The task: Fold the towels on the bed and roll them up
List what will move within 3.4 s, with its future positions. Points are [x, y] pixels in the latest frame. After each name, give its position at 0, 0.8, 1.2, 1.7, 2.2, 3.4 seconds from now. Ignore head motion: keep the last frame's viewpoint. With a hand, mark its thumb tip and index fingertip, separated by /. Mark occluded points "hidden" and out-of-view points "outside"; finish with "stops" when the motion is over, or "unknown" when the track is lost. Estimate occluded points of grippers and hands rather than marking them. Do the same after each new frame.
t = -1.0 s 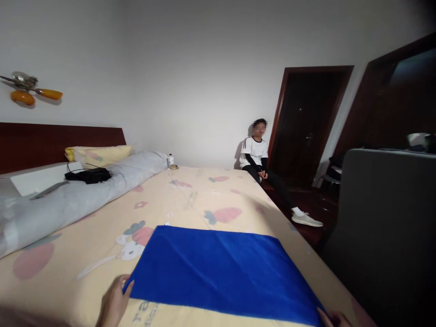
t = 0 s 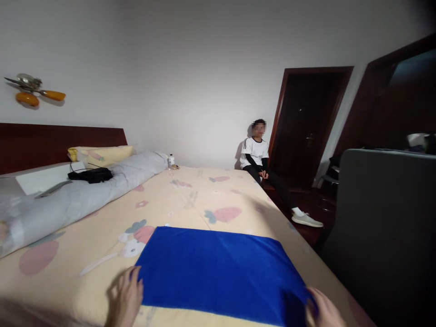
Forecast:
left hand: [138, 279]/[144, 268] [149, 281]/[147, 263] [150, 278]/[155, 262] [198, 245]/[197, 235] [161, 236]/[159, 230] [167, 236]/[160, 230]

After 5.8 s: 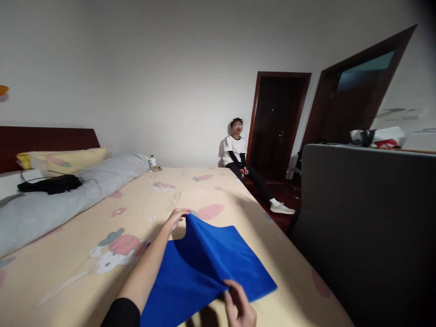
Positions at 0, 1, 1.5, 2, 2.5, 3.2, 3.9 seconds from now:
blue towel: [208, 263] [190, 237] [191, 233] [188, 235] [186, 235] [189, 221] [192, 253]
left hand: [191, 211]/[192, 212] [142, 200]/[143, 195] [144, 204]/[145, 199] [141, 202]/[139, 203] [140, 201]/[139, 204] [154, 185]/[151, 189] [148, 288]/[151, 287]
right hand: [228, 285]/[226, 279] [229, 197]/[229, 194] [225, 197]/[225, 197] [222, 202]/[225, 199] [219, 197]/[225, 199] [213, 183]/[219, 186] [229, 273]/[229, 277]

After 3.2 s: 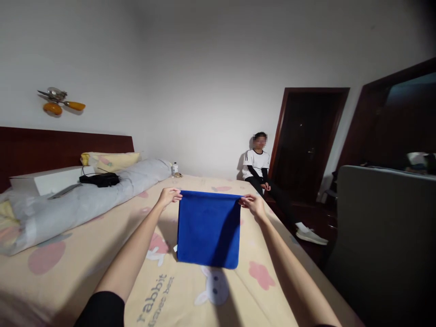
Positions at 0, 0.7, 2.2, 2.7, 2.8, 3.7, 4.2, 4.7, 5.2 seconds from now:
blue towel: [209, 229] [210, 263] [209, 281] [209, 281] [209, 281] [209, 281] [209, 281] [209, 281] [210, 284]
left hand: [183, 189]/[180, 193] [170, 284]/[173, 285] [184, 294]/[187, 272] [192, 277]/[190, 262] [189, 277]/[188, 263] [194, 244]/[192, 236] [207, 297]/[211, 276] [181, 317]/[188, 293] [157, 323]/[175, 317]
right hand: [238, 194]/[243, 198] [250, 289]/[249, 295] [225, 297]/[226, 277] [223, 275]/[230, 262] [227, 275]/[234, 263] [226, 249]/[231, 241] [212, 296]/[208, 276] [238, 321]/[236, 294] outside

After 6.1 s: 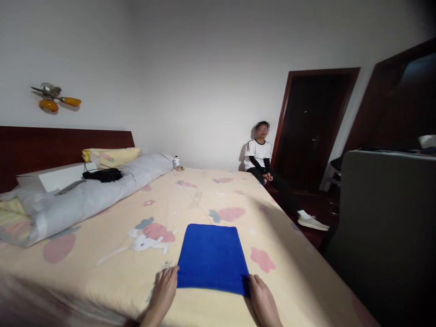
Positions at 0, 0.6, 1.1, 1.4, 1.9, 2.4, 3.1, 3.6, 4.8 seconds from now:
left hand: [173, 274]/[180, 268] [171, 290]/[186, 273] [201, 300]/[208, 277] [178, 289]/[189, 275] [170, 285]/[181, 280] [194, 288]/[204, 267] [171, 286]/[184, 277] [177, 266]/[185, 256] [175, 271]/[180, 265]
right hand: [248, 288]/[245, 281] [254, 297]/[245, 284] [225, 301]/[219, 279] [246, 296]/[236, 280] [250, 288]/[244, 284] [223, 291]/[216, 270] [248, 286]/[240, 277] [242, 269]/[238, 261] [248, 273]/[243, 265]

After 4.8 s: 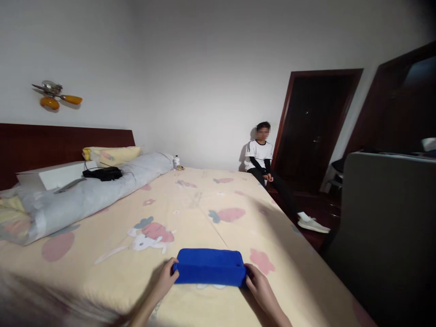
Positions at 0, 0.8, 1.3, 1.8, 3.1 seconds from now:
blue towel: [210, 267] [209, 266] [208, 266] [210, 261] [243, 280]
left hand: [173, 272]/[178, 265] [185, 284]/[194, 263] [176, 263]/[181, 256] [207, 269]/[212, 248] [209, 299]/[217, 294]
right hand: [247, 275]/[242, 267] [242, 286]/[234, 266] [244, 264]/[240, 259] [216, 268]/[210, 250] [246, 243]/[237, 235]

